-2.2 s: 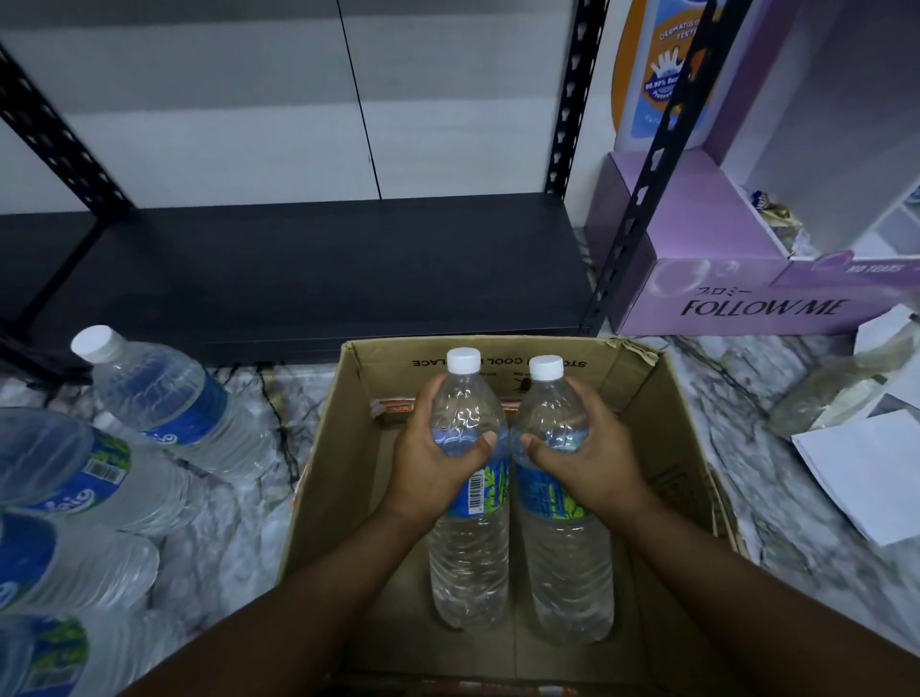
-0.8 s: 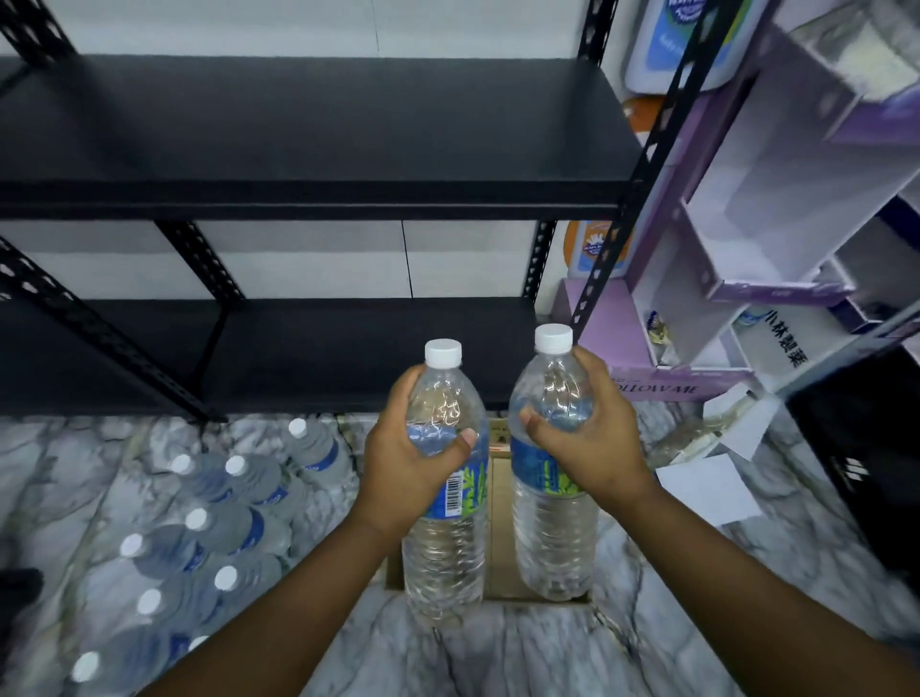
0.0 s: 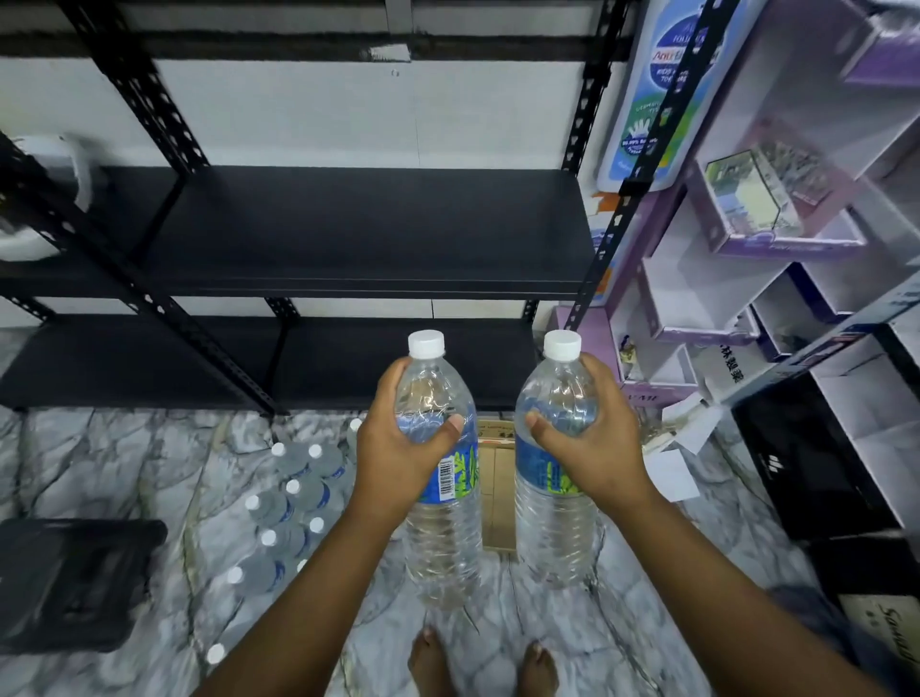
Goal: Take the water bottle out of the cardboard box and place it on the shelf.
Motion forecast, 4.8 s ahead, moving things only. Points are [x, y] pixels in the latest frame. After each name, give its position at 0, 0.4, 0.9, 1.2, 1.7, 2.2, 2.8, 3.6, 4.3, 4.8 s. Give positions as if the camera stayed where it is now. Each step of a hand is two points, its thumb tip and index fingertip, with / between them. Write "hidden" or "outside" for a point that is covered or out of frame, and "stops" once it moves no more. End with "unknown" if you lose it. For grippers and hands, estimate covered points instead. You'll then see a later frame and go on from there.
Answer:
clear water bottle with blue label: [438, 471] [445, 458] [442, 293] [342, 69] hidden hidden hidden outside outside outside
clear water bottle with blue label: [556, 463] [588, 464] [658, 314] [735, 124] hidden hidden hidden outside outside outside
left hand: [456, 418]/[424, 362] [471, 393]/[434, 323] [492, 173]/outside unknown
right hand: [526, 418]/[568, 356] [554, 405]/[609, 328] [613, 207]/[725, 58] outside unknown

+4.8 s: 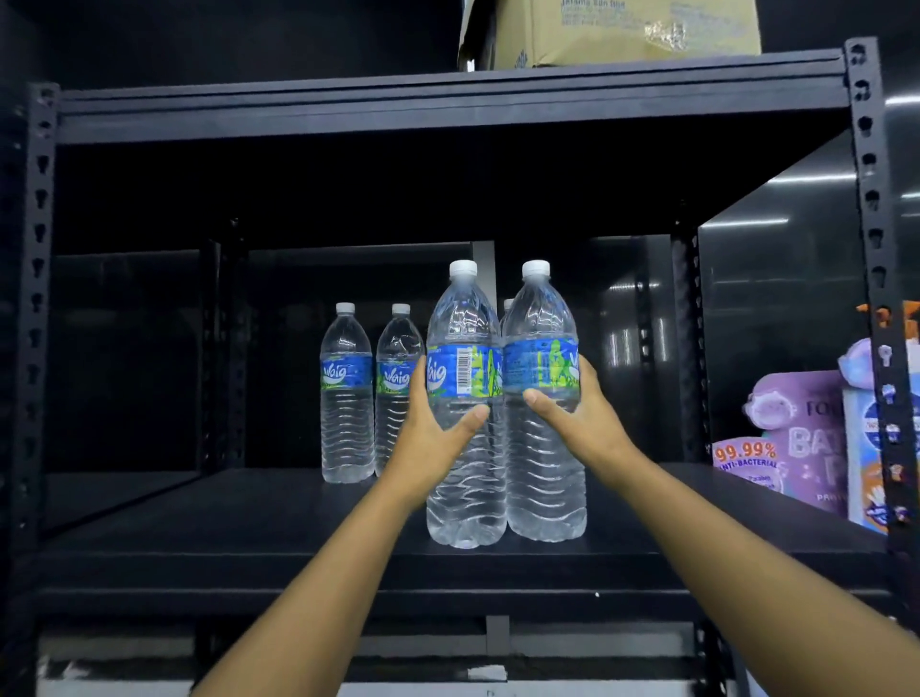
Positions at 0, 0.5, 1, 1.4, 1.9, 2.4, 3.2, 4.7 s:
clear water bottle with blue label: [542, 402] [544, 400] [542, 401] [533, 399] [522, 394] stops
left hand: [492, 406]/[422, 350] [483, 485]/[427, 420] [479, 490]/[423, 421] [478, 476]/[429, 420] [477, 462]/[436, 414] [477, 462]/[436, 414] [458, 419]/[437, 371] [472, 426]/[437, 378]
right hand: [524, 390]/[555, 349] [538, 482]/[573, 418] [542, 481]/[569, 427] [530, 471]/[558, 429] [521, 457]/[544, 430] [521, 459]/[546, 430] [526, 416]/[536, 373] [523, 423]/[546, 365]

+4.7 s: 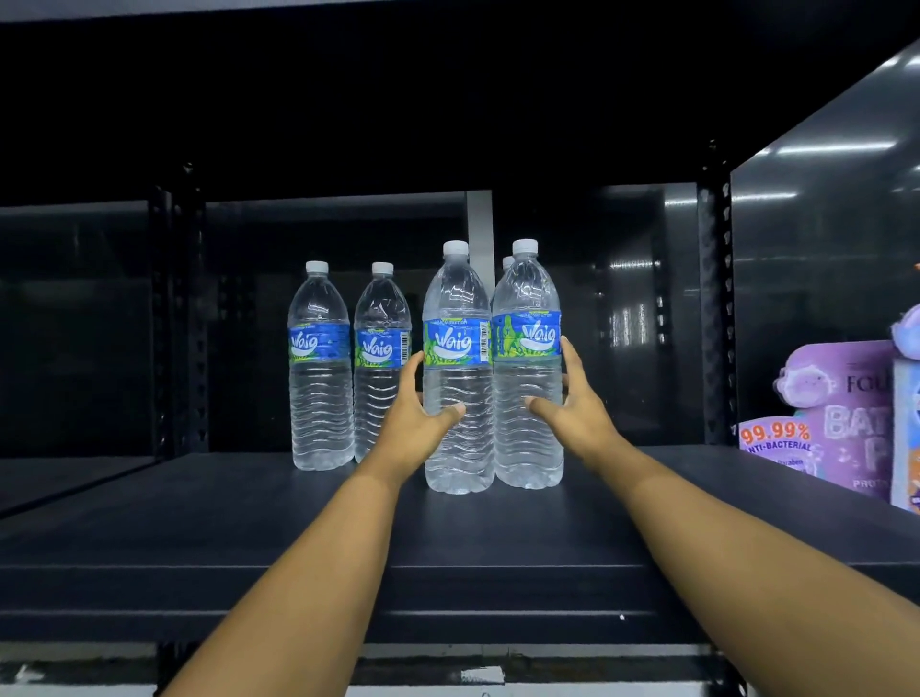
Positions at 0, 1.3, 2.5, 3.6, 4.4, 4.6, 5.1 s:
left hand: [464, 405]/[423, 349] [464, 437]/[419, 383] [551, 524]/[497, 478] outside unknown
right hand: [526, 401]/[555, 332] [525, 432]/[543, 401] [630, 538]/[641, 489] outside unknown

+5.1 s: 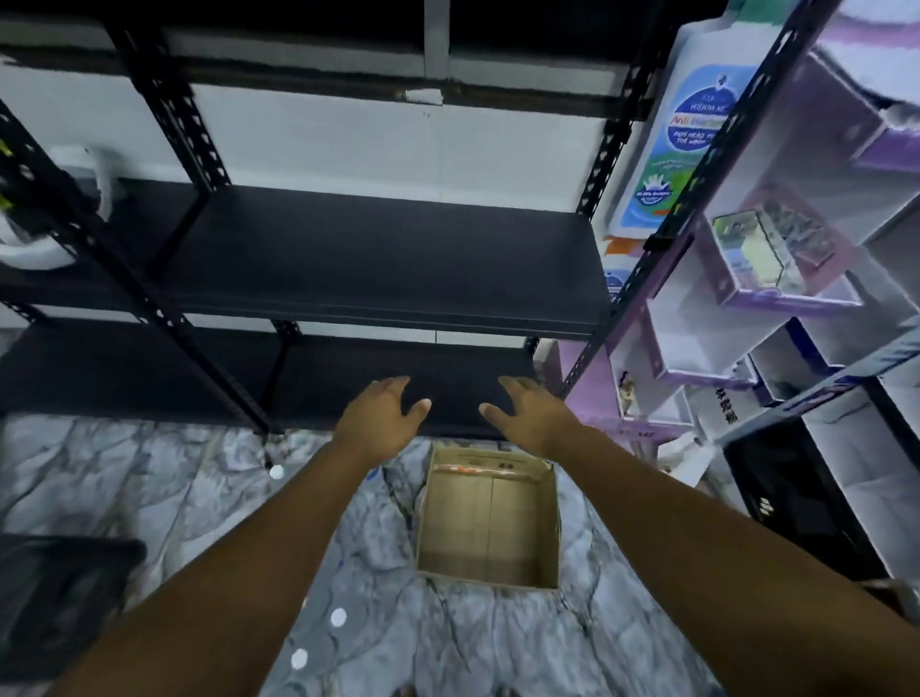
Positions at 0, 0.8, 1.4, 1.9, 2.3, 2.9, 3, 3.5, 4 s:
clear water bottle with blue label: hidden [340, 490] [329, 488] [329, 482] [343, 483] [360, 487] [359, 486] [357, 486] [353, 481]
left hand: [427, 400]/[403, 375] [370, 494]/[349, 480] [347, 493]/[311, 479] [343, 478]/[307, 471] [351, 479]/[328, 463] [364, 472]/[342, 458] [361, 471]/[340, 458] [359, 468]/[337, 457] [357, 464]/[331, 452]
right hand: [480, 404]/[503, 373] [399, 470]/[404, 442] [362, 476]/[366, 450] [348, 474]/[359, 441] [360, 474]/[368, 444] [372, 465]/[374, 441] [374, 465]/[373, 442] [370, 461]/[376, 438] [363, 463]/[372, 430]

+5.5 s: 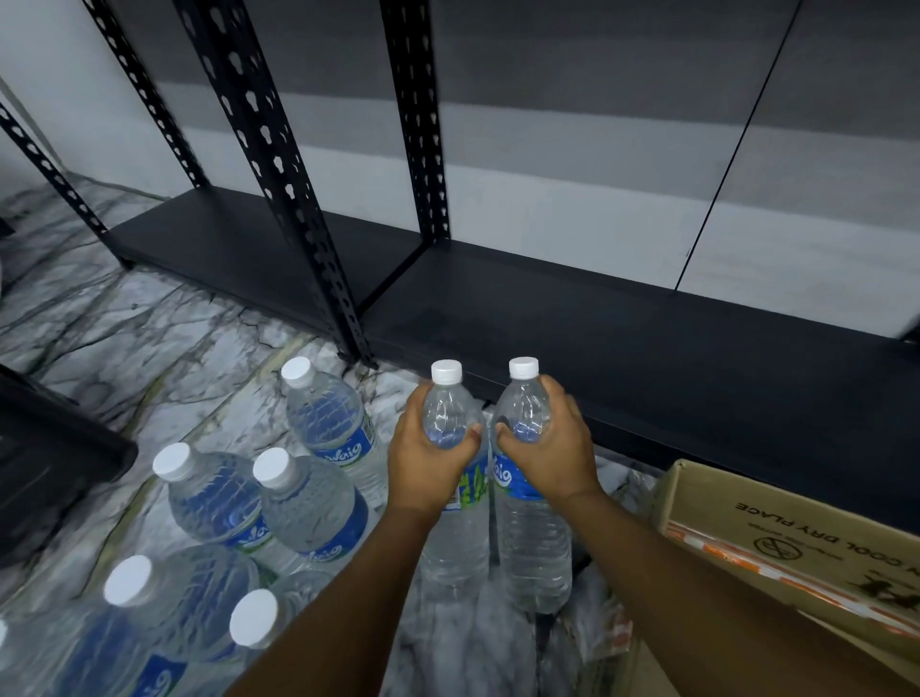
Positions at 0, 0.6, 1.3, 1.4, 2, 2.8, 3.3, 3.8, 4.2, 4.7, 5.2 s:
clear water bottle with blue label: [453, 481] [448, 475] [401, 431] [361, 384] hidden hidden hidden hidden hidden hidden hidden
clear water bottle with blue label: [530, 486] [539, 471] [566, 425] [579, 386] hidden hidden hidden hidden hidden hidden hidden
left hand: [479, 427]/[443, 382] [476, 418]/[441, 365] [451, 337]/[390, 235] [430, 284]/[347, 142] unknown
right hand: [497, 426]/[534, 373] [504, 414]/[542, 350] [506, 325]/[572, 233] [505, 257]/[583, 172] unknown

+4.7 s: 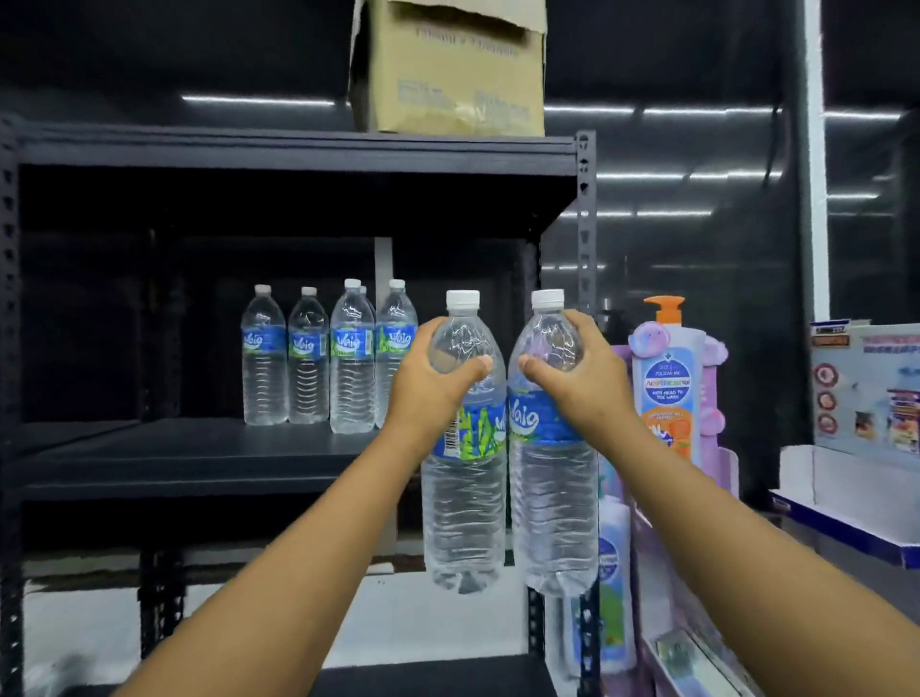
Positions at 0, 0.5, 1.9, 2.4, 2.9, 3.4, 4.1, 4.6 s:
clear water bottle with blue label: [464, 443] [452, 369] [464, 364] [464, 365] [464, 360] [462, 358] [458, 358] [455, 356]
clear water bottle with blue label: [553, 443] [521, 362] [516, 365] [513, 363] [513, 359] [512, 357] [504, 356] [494, 356]
left hand: [486, 359]/[452, 315] [477, 297]/[449, 266] [477, 300]/[461, 288] [481, 318]/[448, 294] [477, 385]/[435, 351] [472, 409]/[434, 376] [467, 403]/[435, 374] [463, 399]/[440, 376]
right hand: [526, 360]/[553, 313] [499, 292]/[518, 262] [498, 306]/[519, 281] [494, 308]/[521, 286] [496, 376]/[532, 345] [504, 409]/[527, 373] [497, 402]/[523, 369] [490, 396]/[511, 369]

